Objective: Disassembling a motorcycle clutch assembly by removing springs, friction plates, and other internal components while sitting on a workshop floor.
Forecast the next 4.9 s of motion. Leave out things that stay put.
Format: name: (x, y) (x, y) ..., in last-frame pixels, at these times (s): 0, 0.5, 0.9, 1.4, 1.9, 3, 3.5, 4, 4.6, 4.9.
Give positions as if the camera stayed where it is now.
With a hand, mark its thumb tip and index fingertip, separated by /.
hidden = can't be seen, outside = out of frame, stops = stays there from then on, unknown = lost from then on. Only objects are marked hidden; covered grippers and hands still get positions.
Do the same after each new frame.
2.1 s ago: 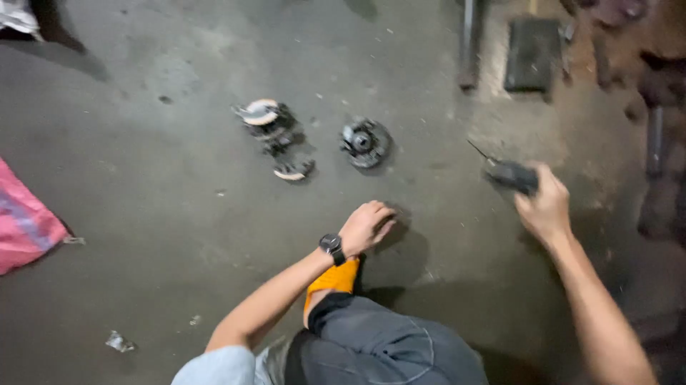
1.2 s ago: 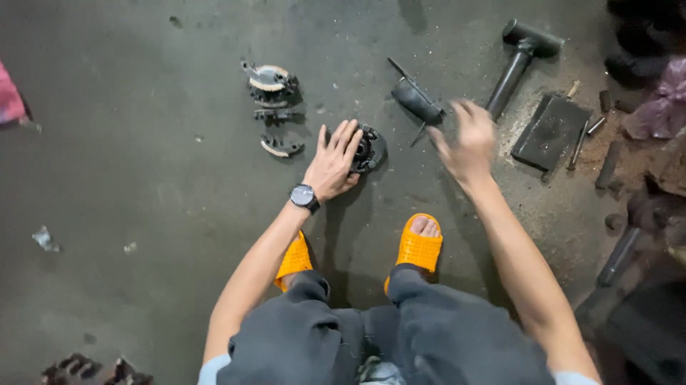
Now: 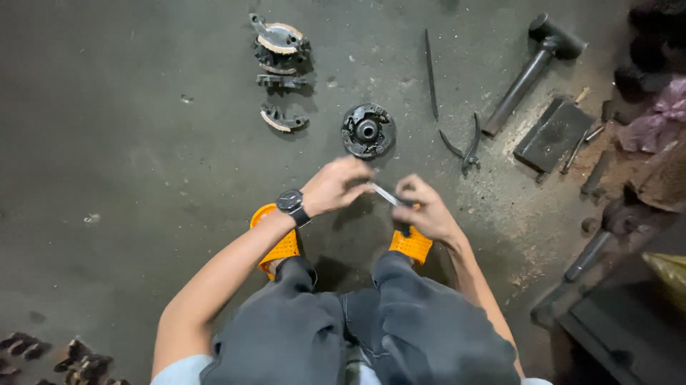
round clutch hub plate: (367, 130) (375, 117) (374, 117) (375, 112) (375, 112) (375, 115) (374, 112) (371, 105) (380, 107) (381, 108)
dark clutch shoe ring with springs: (367, 128) (376, 116) (375, 116) (375, 109) (375, 109) (375, 114) (375, 111) (371, 103) (380, 105) (381, 106)
black-handled screwdriver: (401, 210) (397, 172) (393, 167) (395, 155) (405, 180) (406, 161) (398, 157) (407, 168) (445, 185) (452, 187)
left hand: (374, 189)/(375, 179) (360, 146)/(374, 92) (362, 145)/(374, 92) (378, 135)/(365, 123) (373, 140)/(372, 139) (349, 135)/(352, 110) (378, 143)/(374, 132) (378, 131)/(372, 129) (405, 138)/(400, 142) (403, 140)/(401, 142)
right hand: (392, 215)/(395, 203) (392, 167)/(383, 156) (385, 163)/(379, 147) (390, 153)/(384, 142) (401, 156)/(397, 154) (399, 157)/(397, 149) (396, 155)/(388, 145) (397, 148)/(397, 148) (438, 178)/(438, 171) (442, 179)/(442, 172)

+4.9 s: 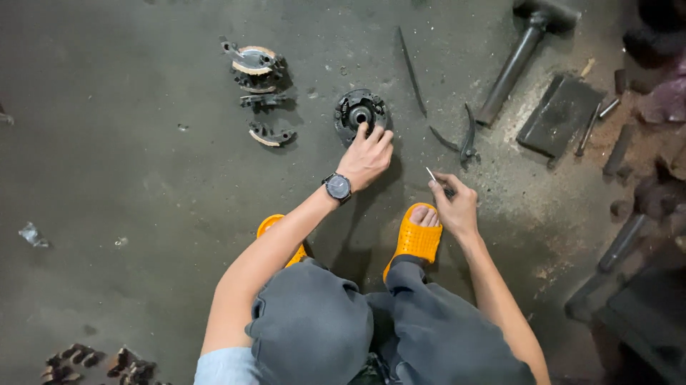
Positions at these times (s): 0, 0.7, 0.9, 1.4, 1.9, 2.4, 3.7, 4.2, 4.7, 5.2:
black-handled screwdriver: (444, 187) (454, 189) (448, 193) (462, 215) (418, 205) (388, 166) (379, 159) (386, 152) (382, 147) (452, 188)
left hand: (387, 145)/(386, 147) (392, 126)/(390, 128) (405, 131)/(403, 131) (363, 81)/(361, 85) (380, 141)/(359, 92) (335, 148)/(327, 148) (367, 150)/(358, 143) (364, 142)/(356, 137) (351, 133)/(350, 135) (351, 148)/(355, 148)
right hand: (432, 180)/(433, 173) (442, 185)/(446, 178) (436, 188)/(439, 181) (471, 194)/(450, 179) (414, 185)/(410, 176) (377, 164)/(368, 157) (370, 159)/(370, 155) (389, 158)/(369, 143) (368, 144)/(363, 148) (438, 185)/(447, 172)

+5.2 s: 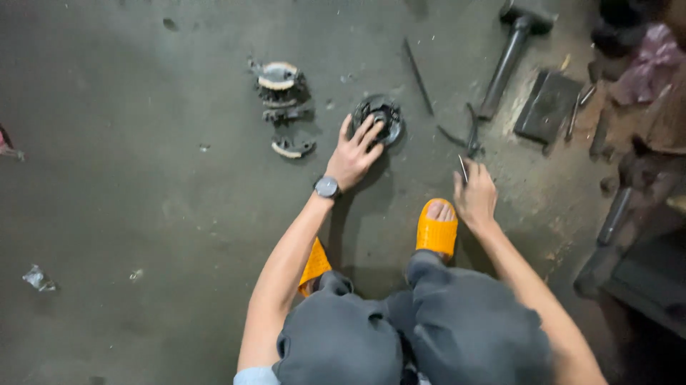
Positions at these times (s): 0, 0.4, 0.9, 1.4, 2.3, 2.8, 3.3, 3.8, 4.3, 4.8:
round clutch hub plate: (377, 121) (378, 117) (376, 122) (379, 140) stops
dark clutch shoe ring with springs: (377, 120) (378, 117) (376, 122) (377, 136) (385, 141) (360, 73) (352, 63) stops
black-handled screwdriver: (465, 178) (479, 195) stops
steel hammer: (510, 53) (510, 53) (484, 111) (403, 154) (400, 164) (469, 117) (492, 73) stops
left hand: (379, 145)/(382, 145) (345, 80)/(344, 80) (389, 148)/(362, 96) (388, 163)/(363, 114) (391, 170)/(374, 118) (386, 108)/(341, 49) (363, 178)/(352, 164) (350, 149)/(352, 142) (389, 157)/(380, 138) (378, 157)/(379, 140)
right hand: (457, 174)/(464, 161) (497, 88)/(525, 83) (475, 117)/(469, 117) (406, 176)/(406, 148) (406, 180)/(404, 156) (466, 132)/(483, 110) (394, 133)/(395, 119) (405, 88)/(409, 76) (390, 132)/(394, 124) (388, 171)/(386, 171)

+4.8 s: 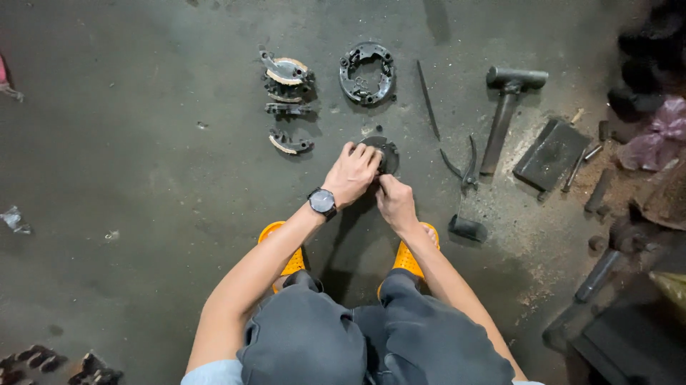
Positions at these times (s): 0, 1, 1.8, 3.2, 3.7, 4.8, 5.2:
round clutch hub plate: (379, 157) (365, 155) (362, 160) (333, 157) stops
curved silver clutch shoe: (287, 71) (287, 71) (287, 71) (287, 71) (287, 71) (327, 59) (251, 39)
curved silver clutch shoe: (288, 109) (288, 109) (288, 109) (322, 111) (289, 121) (296, 128) (296, 128)
curved clutch shoe with tan lining: hidden hidden hidden (278, 131) (268, 143) (268, 143) (275, 145)
left hand: (374, 171)/(378, 155) (372, 166)/(371, 161) (374, 168)/(374, 164) (288, 146)/(281, 127) (261, 122)/(256, 107) (276, 109)/(265, 96) (277, 160)/(276, 149)
right hand: (381, 187)/(379, 187) (383, 181)/(379, 178) (392, 184)/(387, 182) (322, 123)/(323, 102) (292, 119)/(290, 115) (332, 56)/(353, 61) (280, 41)/(277, 22)

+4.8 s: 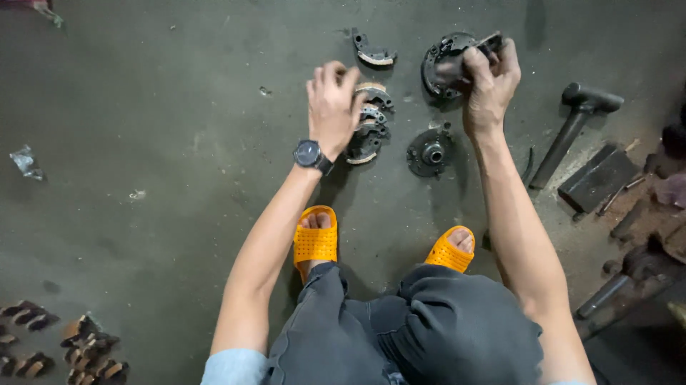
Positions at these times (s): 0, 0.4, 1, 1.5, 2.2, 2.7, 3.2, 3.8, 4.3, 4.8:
curved silver clutch shoe: (482, 51) (385, 11) (384, 13) (382, 16) (382, 16) (382, 16) (382, 16) (382, 16) (382, 16) outside
curved silver clutch shoe: (373, 53) (373, 53) (339, 39) (376, 88) (366, 93) (317, 53) (326, 55) stops
curved silver clutch shoe: (371, 112) (371, 112) (371, 112) (371, 112) (349, 115) (317, 61) (327, 62) stops
curved clutch shoe with tan lining: (371, 130) (364, 131) (362, 128) (366, 130) (355, 143) (355, 143) (320, 193) (349, 126) stops
curved clutch shoe with tan lining: (363, 154) (363, 154) (363, 154) (363, 154) (363, 154) (360, 155) (360, 165) (365, 171) (383, 104) (368, 95)
left hand: (362, 90)/(354, 74) (354, 146)/(355, 134) (332, 185)/(334, 176) (356, 140)/(351, 127) (329, 202)/(328, 193) (350, 173)/(352, 164) (308, 187)/(317, 184) (338, 119)/(335, 115) (340, 208)/(342, 201) (340, 204)/(341, 198)
right hand: (469, 47)/(481, 56) (389, 17)/outside (355, 54)/(349, 15) (394, 95)/(397, 88) (359, 114)/(361, 115) (327, 73)/(317, 27) (371, 176)/(369, 158) (374, 179)/(374, 165) (391, 117)/(392, 96) (378, 8)/outside

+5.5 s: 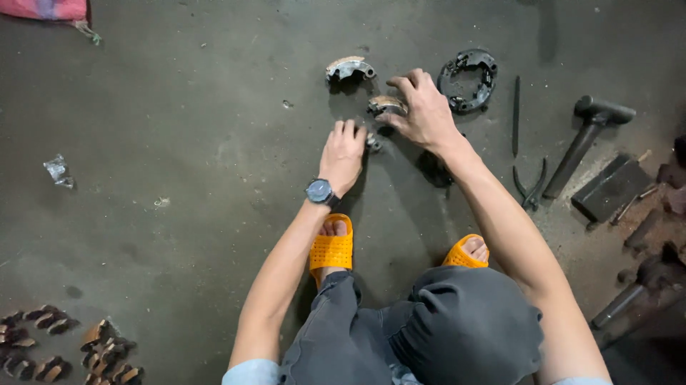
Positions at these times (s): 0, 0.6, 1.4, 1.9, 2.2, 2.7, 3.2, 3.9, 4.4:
curved silver clutch shoe: (349, 67) (349, 67) (349, 67) (349, 67) (339, 68) (387, 154) (378, 198) (389, 197) (391, 193)
curved silver clutch shoe: (349, 72) (349, 72) (349, 72) (349, 72) (341, 73) (389, 156) (368, 197) (378, 198) (381, 195)
curved silver clutch shoe: (349, 77) (349, 77) (349, 77) (349, 77) (342, 80) (390, 160) (358, 198) (370, 200) (373, 197)
curved clutch shoe with tan lining: (387, 108) (357, 197) (368, 193) (357, 187) (349, 178) (324, 179) stops
curved clutch shoe with tan lining: (368, 140) (347, 203) (358, 196) (347, 190) (347, 181) (324, 182) stops
curved clutch shoe with tan lining: (387, 103) (360, 191) (378, 188) (365, 185) (350, 174) (324, 176) stops
left hand: (351, 145)/(361, 132) (339, 182)/(360, 192) (390, 214)/(386, 213) (383, 197)/(354, 214) (347, 187)/(342, 180) (347, 180)/(357, 181) (386, 211)/(387, 207) (404, 211)/(397, 211) (392, 207)/(395, 203)
right hand: (382, 119)/(392, 81) (362, 201)/(353, 203) (382, 212)/(383, 195) (383, 205)/(375, 192) (353, 87)/(342, 37) (386, 161)/(378, 148) (401, 240)/(391, 214) (395, 214)/(399, 203) (389, 217)/(399, 197)

